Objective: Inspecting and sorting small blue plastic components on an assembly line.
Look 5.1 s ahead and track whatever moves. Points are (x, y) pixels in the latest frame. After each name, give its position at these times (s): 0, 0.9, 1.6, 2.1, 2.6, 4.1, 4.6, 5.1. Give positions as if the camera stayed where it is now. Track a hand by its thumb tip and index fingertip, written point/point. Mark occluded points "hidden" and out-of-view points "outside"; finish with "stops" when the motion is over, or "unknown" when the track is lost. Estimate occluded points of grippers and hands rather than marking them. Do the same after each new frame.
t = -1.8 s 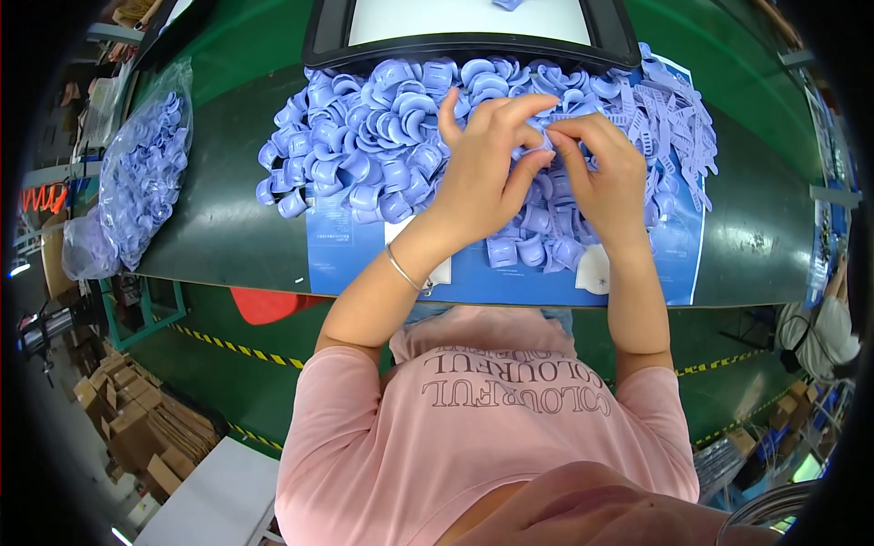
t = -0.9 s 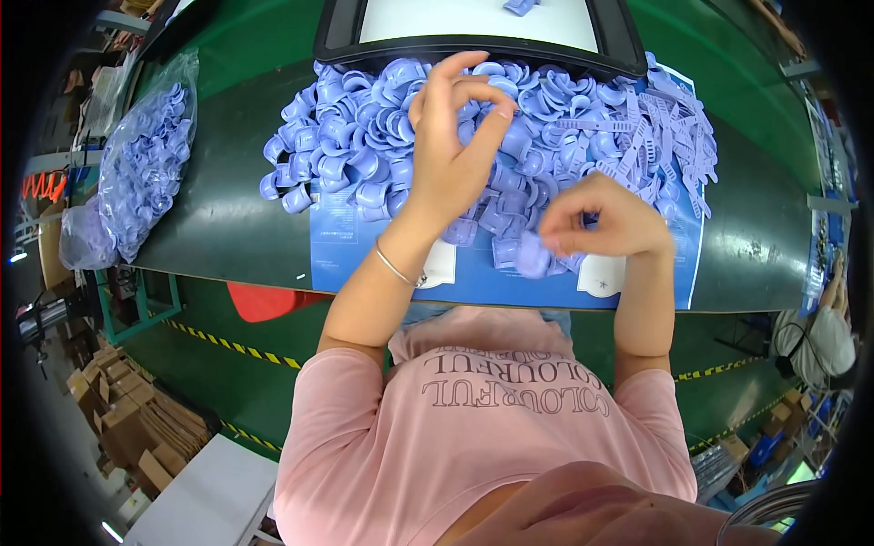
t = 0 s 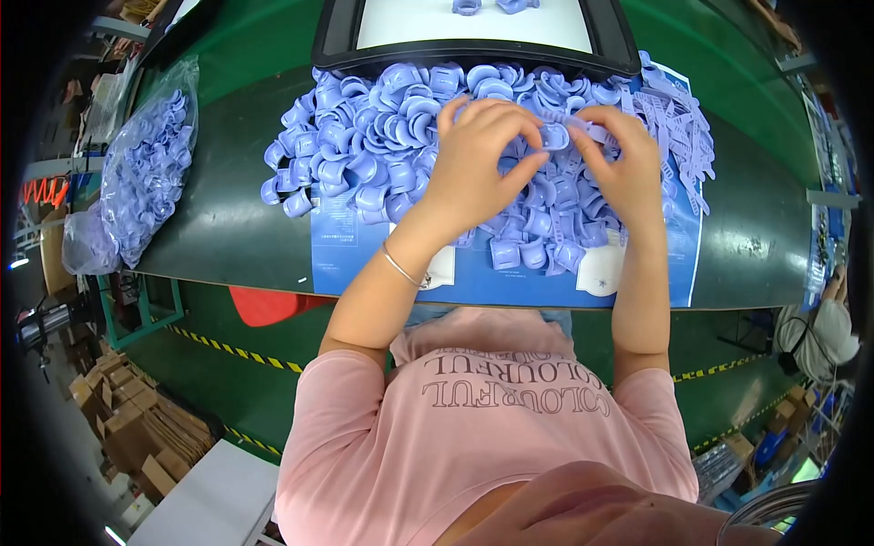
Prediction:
curved blue plastic shell: (553, 136) (535, 127) (538, 138) (537, 141) (537, 145) (531, 126) (537, 123) (541, 140)
slotted blue plastic strap: (579, 124) (568, 170) (565, 165) (564, 163) (547, 156) (540, 156) (540, 150) (544, 133)
left hand: (538, 160)/(531, 149) (536, 137)/(527, 110) (539, 148)/(540, 130) (540, 150)/(543, 130) (534, 142)/(534, 138) (539, 156)/(530, 111) (537, 145)/(539, 111) (530, 143)/(545, 110)
right hand: (577, 133)/(586, 122) (578, 141)/(570, 130) (564, 139)/(572, 117) (566, 136)/(574, 124) (546, 151)/(555, 139) (551, 151)/(545, 134) (544, 149)/(551, 143) (551, 141)/(557, 133)

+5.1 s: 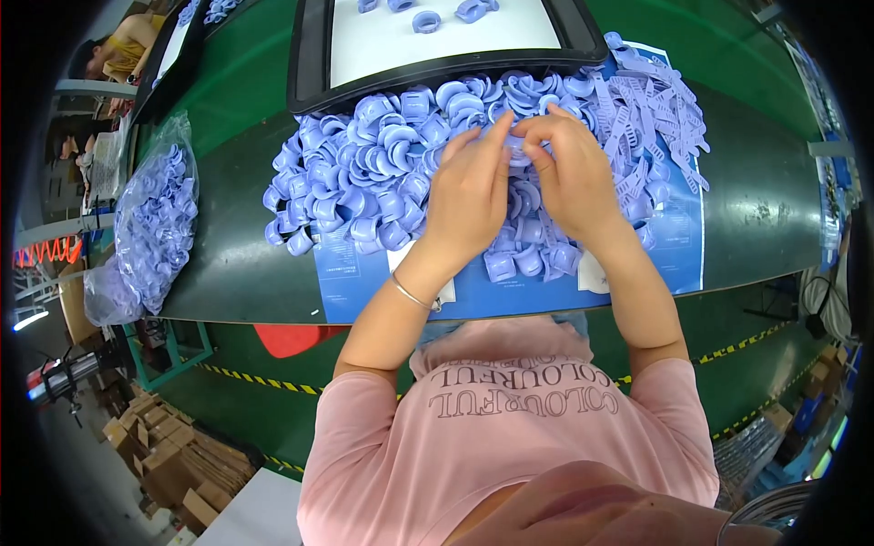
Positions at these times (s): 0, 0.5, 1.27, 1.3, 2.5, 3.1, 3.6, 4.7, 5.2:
curved blue plastic shell: (516, 149) (540, 160) (517, 145) (518, 145) (514, 145) (508, 140) (513, 142) (530, 142) (535, 157)
slotted blue plastic strap: (518, 141) (549, 131) (518, 126) (517, 126) (519, 136) (514, 134) (521, 137) (544, 145) (539, 166)
left hand: (506, 153)/(515, 117) (524, 175)/(535, 127) (513, 160)/(508, 130) (513, 158)/(508, 129) (514, 159)/(506, 133) (506, 157)/(499, 125) (511, 157)/(502, 129) (526, 173)/(516, 128) (523, 172)/(516, 112)
right hand: (526, 147)/(530, 139) (560, 115)/(563, 112) (531, 145)/(533, 122) (528, 147)/(529, 123) (527, 150)/(525, 125) (524, 157)/(521, 143) (533, 148)/(526, 128) (546, 147)/(548, 136) (538, 147)/(547, 141)

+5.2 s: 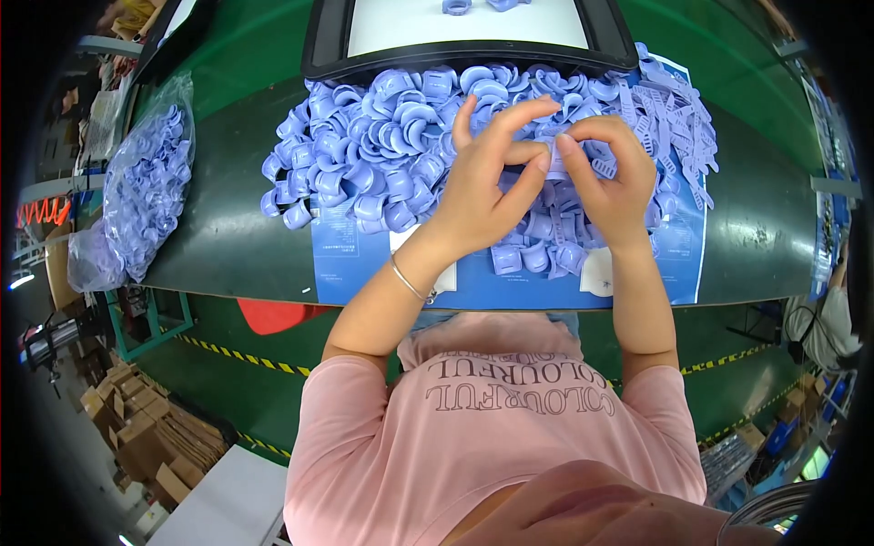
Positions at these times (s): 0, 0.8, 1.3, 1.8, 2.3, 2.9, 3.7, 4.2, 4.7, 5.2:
curved blue plastic shell: (553, 153) (540, 148) (528, 181) (515, 215) outside stops
slotted blue plastic strap: (556, 162) (545, 147) (534, 180) (522, 214) outside stops
slotted blue plastic strap: hidden hidden hidden hidden hidden (573, 126) (548, 157) (545, 161) (555, 165) (542, 141)
left hand: (544, 166)/(547, 105) (539, 171)/(536, 93) (548, 182)/(585, 144) (482, 114)/(467, 76) (498, 153)/(513, 140) (526, 138)/(516, 115) (526, 140)/(521, 117) (527, 152)/(529, 134) (528, 151)/(527, 135) (526, 133)/(534, 130)
right hand: (561, 143)/(572, 139) (558, 143)/(560, 139) (567, 154)/(565, 141) (542, 198)/(539, 191) (634, 124)/(646, 110) (585, 134)/(585, 103) (546, 153)/(537, 123) (544, 151)/(538, 148) (553, 145)/(544, 147) (548, 144)/(547, 137)

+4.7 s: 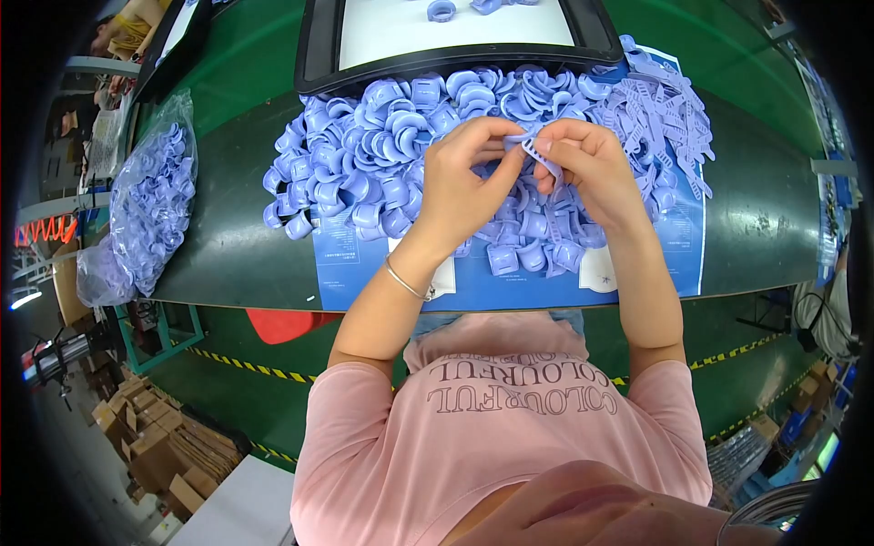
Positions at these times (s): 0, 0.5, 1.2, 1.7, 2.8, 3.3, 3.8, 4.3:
curved blue plastic shell: (518, 142) (523, 132) (498, 132) (500, 141) (528, 158) (530, 153) (522, 143) (526, 137)
slotted blue plastic strap: (545, 162) (530, 139) (520, 133) (513, 128) (540, 130) (549, 128) (531, 129) (532, 120)
left hand: (517, 150)/(516, 134) (513, 133)/(522, 129) (504, 147)/(494, 144) (504, 149)/(505, 109) (519, 164)/(519, 143) (530, 159)/(535, 131) (525, 154)/(527, 124) (526, 153)/(526, 122)
right hand: (542, 143)/(533, 146) (536, 141)/(535, 135) (504, 163)/(511, 150) (522, 152)/(525, 143) (543, 127)/(553, 123) (537, 143)/(555, 94) (538, 142)/(537, 119) (538, 143)/(540, 125)

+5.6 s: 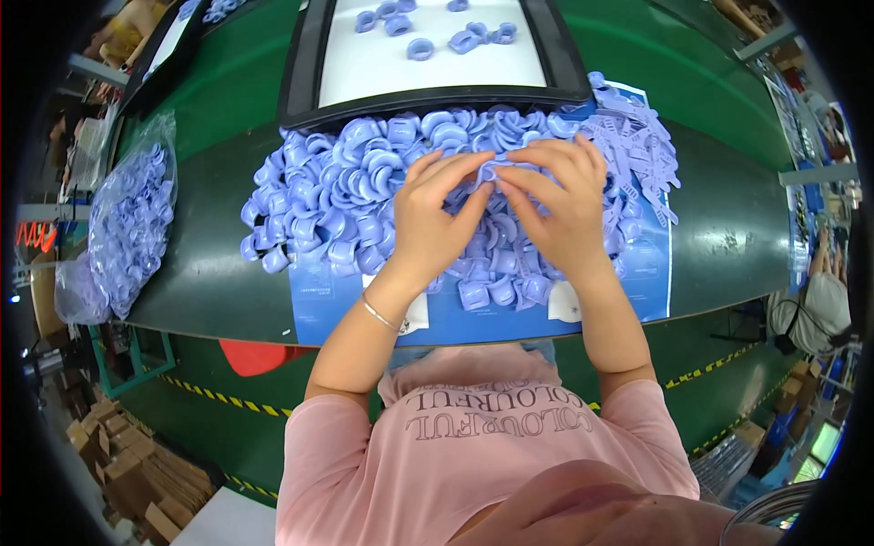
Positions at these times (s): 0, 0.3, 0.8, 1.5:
curved blue plastic shell: (490, 172) (491, 187) (503, 198) (507, 184)
slotted blue plastic strap: (500, 164) (494, 179) (511, 174) (511, 188)
left hand: (488, 187)/(491, 158) (494, 195)/(496, 162) (497, 203)/(505, 195) (495, 185)/(489, 146)

